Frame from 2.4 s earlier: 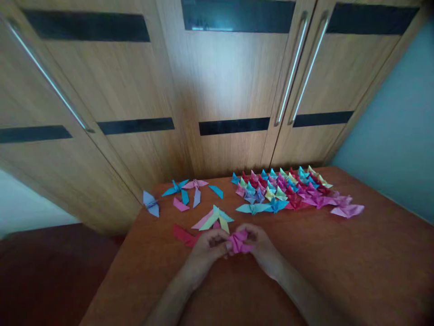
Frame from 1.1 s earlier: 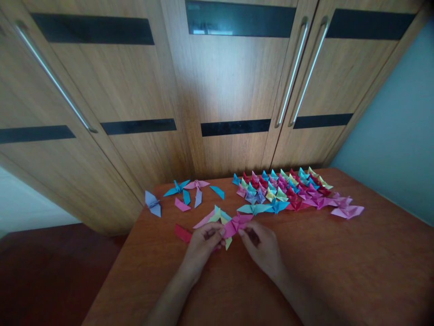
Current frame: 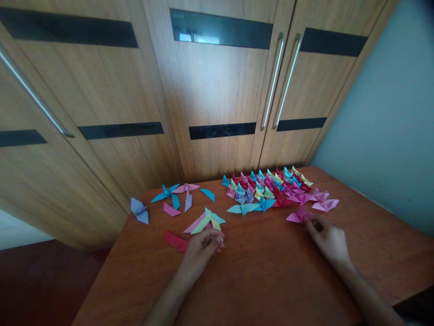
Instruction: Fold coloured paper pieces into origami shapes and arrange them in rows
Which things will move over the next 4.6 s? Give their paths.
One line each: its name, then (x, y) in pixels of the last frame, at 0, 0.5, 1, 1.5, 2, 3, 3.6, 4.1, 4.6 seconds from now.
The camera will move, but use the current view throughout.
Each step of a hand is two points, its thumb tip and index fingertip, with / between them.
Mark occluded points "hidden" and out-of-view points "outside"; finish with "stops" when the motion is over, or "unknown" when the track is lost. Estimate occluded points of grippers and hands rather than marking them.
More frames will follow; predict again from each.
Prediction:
magenta origami crane: (300, 216) (300, 210) (301, 208) stops
lavender origami crane: (140, 211) (140, 211) (140, 211) (140, 211) (140, 211) (139, 211) (190, 209) (228, 224) (222, 228)
left hand: (223, 237)/(224, 238) (224, 236)/(225, 239) (224, 236)/(225, 239) (223, 236)/(225, 239) (221, 235)/(223, 238) (139, 214)/(132, 209) (187, 213)/(187, 211) (223, 237)/(225, 227) (218, 229)/(221, 229)
right hand: (307, 221)/(308, 221) (305, 215)/(307, 214) (307, 213)/(310, 213) (309, 212)/(314, 212) (257, 227)/(257, 230) (231, 233)/(230, 236) (224, 237)/(222, 235) (230, 228)/(225, 230) (228, 230)/(224, 231)

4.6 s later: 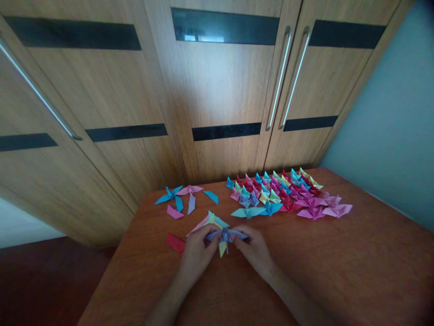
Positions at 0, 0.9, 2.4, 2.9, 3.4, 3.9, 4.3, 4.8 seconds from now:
lavender origami crane: (226, 235) (230, 237) (225, 223) (231, 228) (231, 232) (233, 235) (231, 228) (249, 224)
left hand: (222, 235)/(225, 234) (224, 236)/(226, 243) (220, 229)/(222, 237) (227, 236)/(228, 243) (230, 239)/(230, 244) (232, 242)/(232, 250) (229, 238)/(230, 244) (223, 233)/(230, 243)
right hand: (232, 235)/(228, 236) (245, 227)/(244, 235) (237, 237)/(236, 234) (241, 233)/(235, 229) (236, 237)/(228, 234) (237, 236)/(230, 242) (241, 231)/(237, 232) (258, 234)/(255, 232)

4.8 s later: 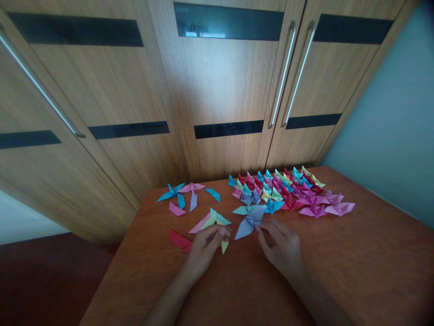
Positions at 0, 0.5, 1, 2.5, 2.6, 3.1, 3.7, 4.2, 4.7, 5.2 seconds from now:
lavender origami crane: (250, 221) (297, 217) (295, 215) (291, 213) (291, 214) (295, 214) stops
light pink origami crane: (191, 187) (191, 187) (191, 187) (191, 187) (191, 187) (191, 187) (191, 187) (200, 187) (200, 203) (228, 216)
left hand: (225, 229)/(231, 240) (229, 234)/(235, 240) (231, 236)/(236, 242) (232, 238)/(236, 245) (232, 238)/(237, 246) (232, 238)/(236, 246) (194, 200)/(194, 199) (205, 192)/(201, 187) (202, 207)/(204, 212) (220, 229)/(224, 217)
right hand: (260, 231)/(256, 229) (305, 222)/(306, 221) (301, 222)/(303, 223) (298, 215)/(304, 219) (298, 215)/(304, 219) (302, 216)/(306, 219) (233, 230)/(237, 239) (234, 230)/(237, 240) (234, 231)/(238, 240) (236, 230)/(232, 221)

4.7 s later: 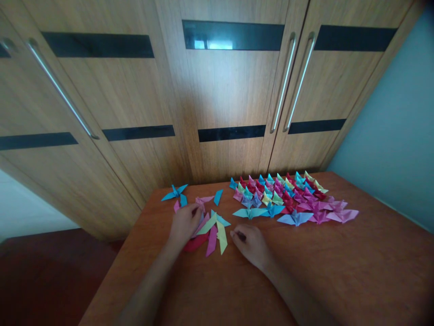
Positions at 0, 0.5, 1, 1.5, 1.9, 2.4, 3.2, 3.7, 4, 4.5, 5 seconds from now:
light pink origami crane: (201, 203) (227, 216) (224, 225) (230, 235) (230, 239) (232, 238) (233, 237) (234, 234) (231, 235) (231, 236) (236, 238)
left hand: (204, 208)/(205, 213) (219, 228)/(223, 218) (217, 221)/(217, 225) (226, 235)/(227, 240) (228, 239)/(230, 247) (227, 234)/(230, 245) (230, 237)/(233, 245) (226, 233)/(226, 246) (230, 239)/(230, 237) (232, 241)/(234, 248) (231, 246)/(232, 252)
right hand: (234, 232)/(237, 241) (235, 231)/(231, 223) (237, 227)/(235, 230) (239, 229)/(238, 234) (234, 236)/(234, 238) (241, 237)/(241, 242) (241, 233)/(241, 236) (247, 227)/(250, 240) (240, 235)/(239, 236) (238, 238)/(237, 238) (244, 236)/(244, 237)

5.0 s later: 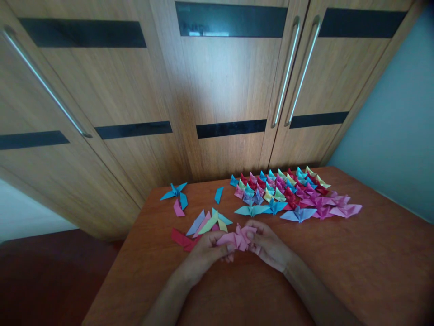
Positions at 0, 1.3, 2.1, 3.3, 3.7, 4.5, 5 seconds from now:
light pink origami crane: (239, 239) (234, 227) (235, 224) (278, 219) stops
left hand: (235, 246)/(235, 252) (224, 227)/(226, 234) (229, 229)/(231, 237) (233, 234)/(235, 243) stops
right hand: (247, 235)/(247, 236) (254, 217)/(256, 227) (241, 237)/(237, 235) (285, 227)/(286, 229) (283, 225)/(285, 227) (283, 224)/(284, 223) (283, 224)/(283, 224)

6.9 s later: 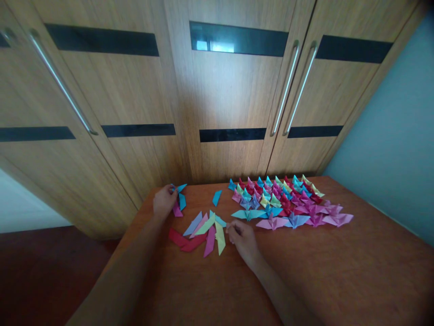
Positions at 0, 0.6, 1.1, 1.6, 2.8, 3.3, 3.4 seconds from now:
blue origami crane: (176, 189) (201, 202) (228, 239) (224, 236) (224, 249) (224, 243) (223, 243)
left hand: (176, 189)/(175, 188) (194, 205)/(197, 202) (224, 247)/(230, 241) (216, 240)/(220, 243) (220, 248)/(226, 252) (218, 239)/(222, 248) (217, 239)/(222, 249)
right hand: (228, 224)/(228, 235) (231, 226)/(227, 233) (231, 237)/(231, 238) (236, 232)/(235, 236) (229, 249)/(225, 255) (233, 238)/(228, 249) (234, 238)/(228, 248)

